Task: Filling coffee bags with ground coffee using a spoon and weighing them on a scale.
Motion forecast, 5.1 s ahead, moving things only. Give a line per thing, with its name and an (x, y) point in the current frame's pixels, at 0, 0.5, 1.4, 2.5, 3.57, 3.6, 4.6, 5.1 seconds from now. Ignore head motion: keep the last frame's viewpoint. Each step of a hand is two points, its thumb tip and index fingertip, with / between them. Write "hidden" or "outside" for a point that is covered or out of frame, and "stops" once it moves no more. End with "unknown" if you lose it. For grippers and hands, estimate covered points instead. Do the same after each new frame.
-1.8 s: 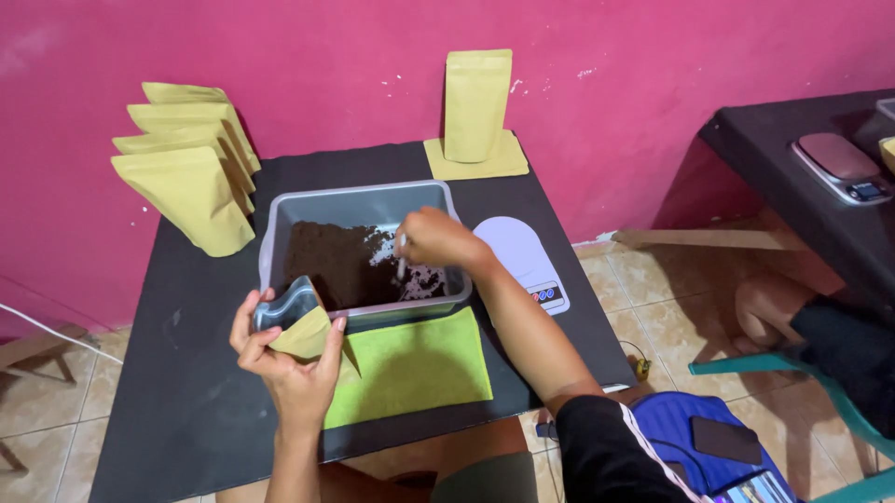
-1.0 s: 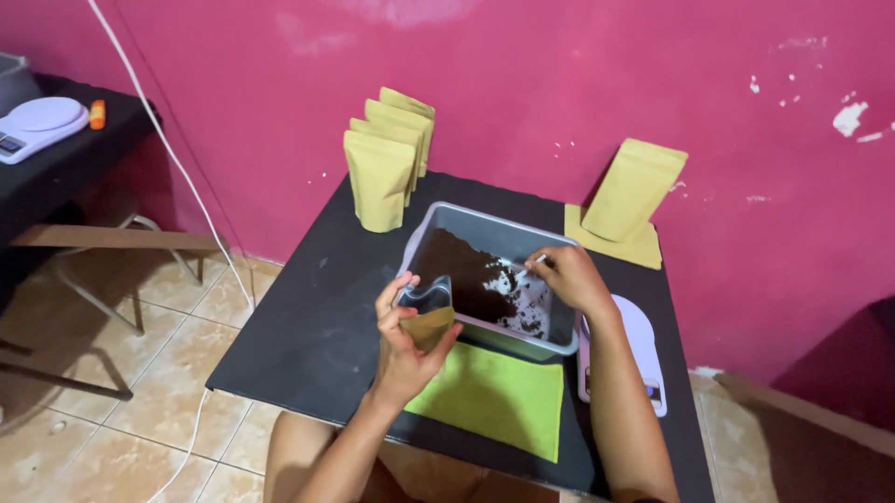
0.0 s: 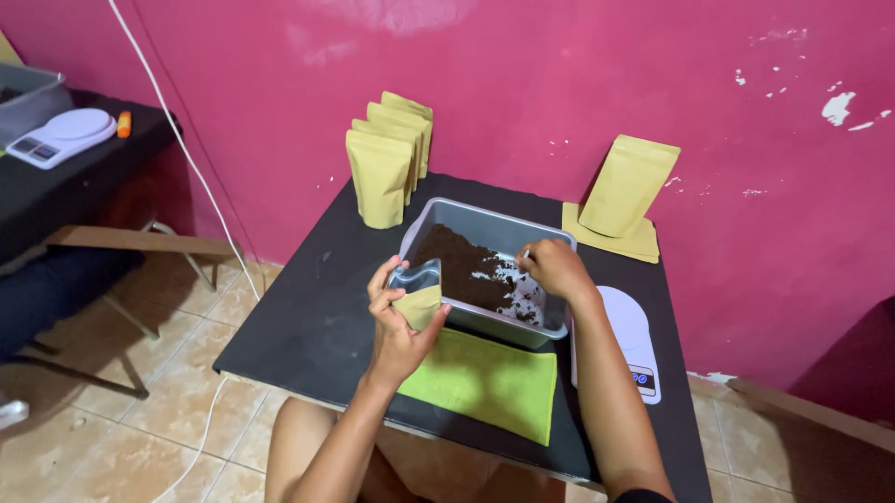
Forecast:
open kraft paper coffee pouch: (418, 300) (419, 284) (418, 286) (399, 303) (402, 303) (403, 302) (429, 288) (420, 288)
white plastic spoon: (522, 258) (483, 264) (507, 268) (485, 269) (522, 241) (524, 242) (510, 243) (524, 259)
left hand: (449, 306)/(400, 296) (451, 300)/(412, 269) (453, 281)/(399, 245) (441, 309)/(372, 296) (440, 336)/(365, 286) (440, 336)/(365, 286) (450, 332)/(393, 274) (446, 326)/(389, 276)
right hand: (516, 261)/(515, 264) (483, 265)/(481, 269) (504, 266)/(507, 277) (490, 262)/(485, 271) (526, 240)/(522, 239) (528, 242)/(524, 242) (519, 248)/(517, 244) (527, 262)/(527, 259)

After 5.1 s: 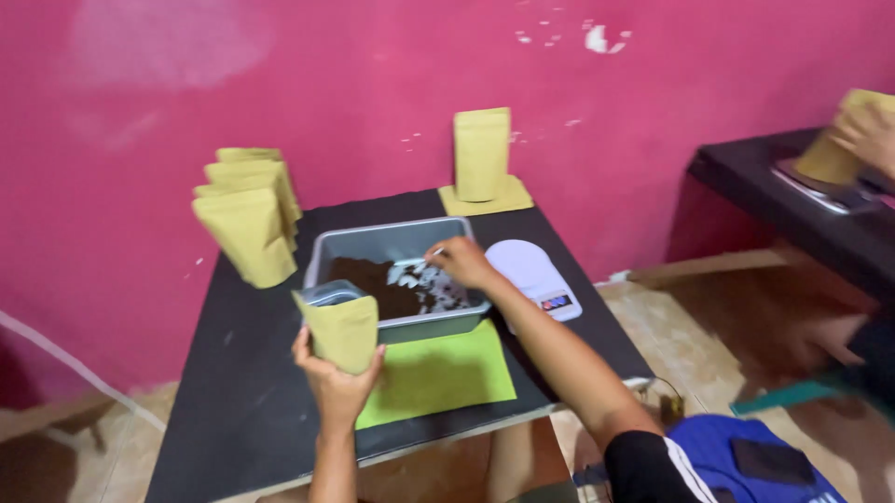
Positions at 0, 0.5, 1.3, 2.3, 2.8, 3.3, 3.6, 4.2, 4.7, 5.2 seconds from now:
open kraft paper coffee pouch: (341, 328) (345, 333) (345, 338) (349, 344) (353, 338) (356, 340) (350, 337) (362, 356) (353, 365) (345, 354)
white plastic spoon: (425, 260) (430, 264) (427, 268) (447, 274) (448, 275) (445, 279) (441, 278) (435, 272) (420, 256) (411, 256)
left hand: (382, 352)/(304, 331) (382, 351)/(308, 339) (379, 355)/(304, 342) (378, 360)/(308, 348) (383, 358)/(314, 343) (385, 359)/(312, 348) (381, 357)/(308, 344) (400, 367)/(315, 353) (396, 375)/(308, 362) (383, 366)/(303, 349)
right hand: (429, 261)/(429, 259) (434, 261)/(433, 262) (431, 264)/(433, 264) (459, 270)/(459, 268) (458, 271)/(459, 269) (456, 278)/(457, 273) (450, 277)/(452, 272) (440, 273)/(435, 273) (428, 258)/(425, 258) (420, 252)/(418, 253)

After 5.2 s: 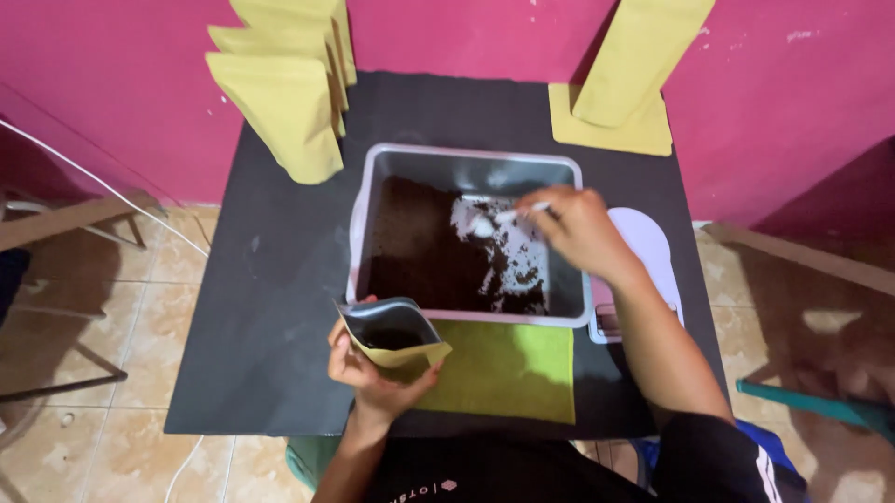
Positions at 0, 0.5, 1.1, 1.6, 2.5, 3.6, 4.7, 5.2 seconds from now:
open kraft paper coffee pouch: (396, 340) (408, 338) (461, 304) (475, 298) (466, 309) (413, 359) (464, 310) (462, 305)
white plastic spoon: (509, 215) (499, 255) (557, 199) (571, 215) (547, 258) (520, 228) (558, 195) (553, 208)
left hand: (438, 355)/(345, 334) (460, 354)/(357, 331) (507, 314)/(474, 262) (512, 310)/(489, 268) (519, 311)/(471, 289) (463, 359)/(379, 368) (521, 320)/(473, 281) (519, 307)/(474, 284)
right hand: (525, 215)/(519, 212) (507, 249)/(497, 250) (587, 184)/(584, 180) (603, 195)/(603, 191) (588, 254)/(599, 244) (539, 232)/(527, 222) (596, 173)/(596, 168) (591, 180)/(590, 174)

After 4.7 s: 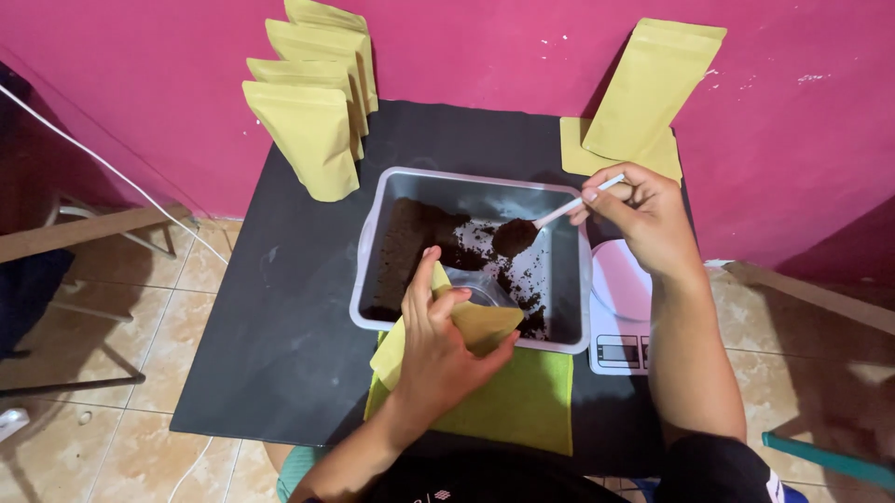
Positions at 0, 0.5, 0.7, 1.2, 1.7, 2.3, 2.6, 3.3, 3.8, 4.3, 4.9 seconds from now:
open kraft paper coffee pouch: (456, 320) (455, 315) (456, 315) (458, 317) (462, 317) (455, 322) (408, 386) (383, 362) stops
white plastic spoon: (554, 215) (547, 227) (539, 234) (490, 289) (502, 300) (550, 236) (511, 220) (512, 233) (505, 241) (500, 224) (485, 209)
left hand: (513, 334)/(464, 292) (511, 321)/(466, 295) (510, 322)/(467, 296) (514, 323)/(467, 296) (519, 333)/(468, 292) (498, 337)/(423, 291) (456, 396)/(360, 381) (437, 386)/(329, 372) stops
right hand: (591, 196)/(590, 191) (583, 202)/(583, 196) (575, 210)/(576, 203) (525, 277)/(514, 278) (531, 300)/(520, 295) (597, 231)/(596, 216) (535, 226)/(529, 213) (531, 235)/(522, 225) (521, 241)/(514, 236) (530, 231)/(524, 218) (527, 221)/(506, 210)

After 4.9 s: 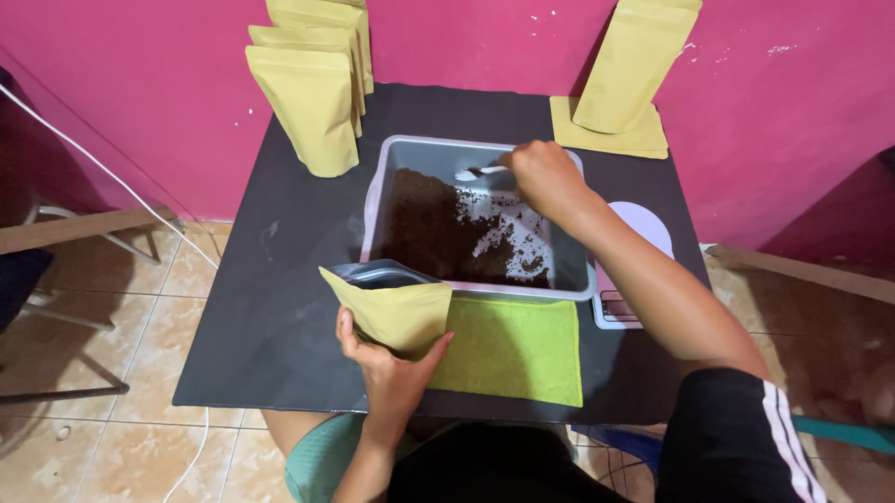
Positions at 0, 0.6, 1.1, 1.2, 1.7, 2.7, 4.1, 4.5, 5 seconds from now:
open kraft paper coffee pouch: (394, 307) (391, 311) (391, 310) (392, 310) (389, 310) (390, 311) (391, 313) (374, 315) (376, 315)
white plastic spoon: (487, 170) (514, 221) (501, 274) (495, 271) hidden hidden (529, 239) (500, 222) (486, 260)
right hand: (527, 179)/(506, 171) (544, 227)/(521, 218) (537, 273)/(530, 279) (531, 270)/(526, 275) (524, 206)/(528, 201) (518, 220)/(521, 215) (556, 236)/(560, 239) (529, 226)/(518, 215) (504, 248)/(498, 257)

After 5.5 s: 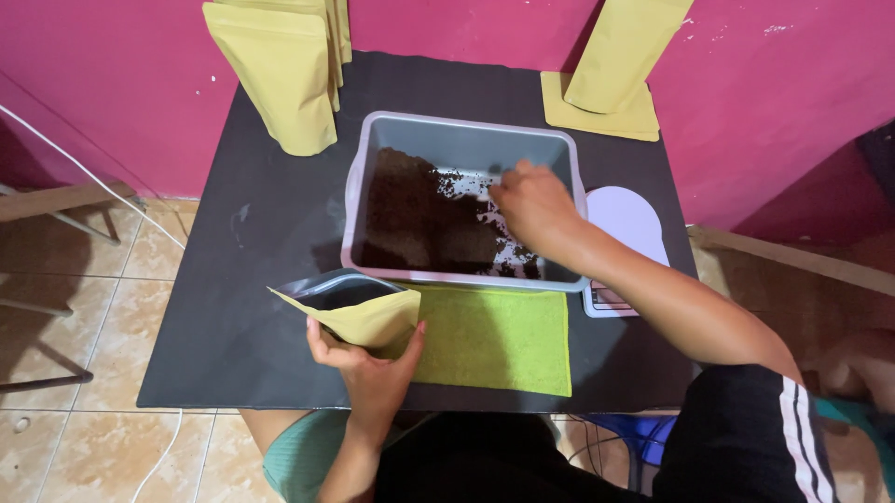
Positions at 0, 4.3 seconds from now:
white plastic spoon: (494, 210) (518, 214)
right hand: (505, 206)/(501, 207) (539, 212)/(542, 221)

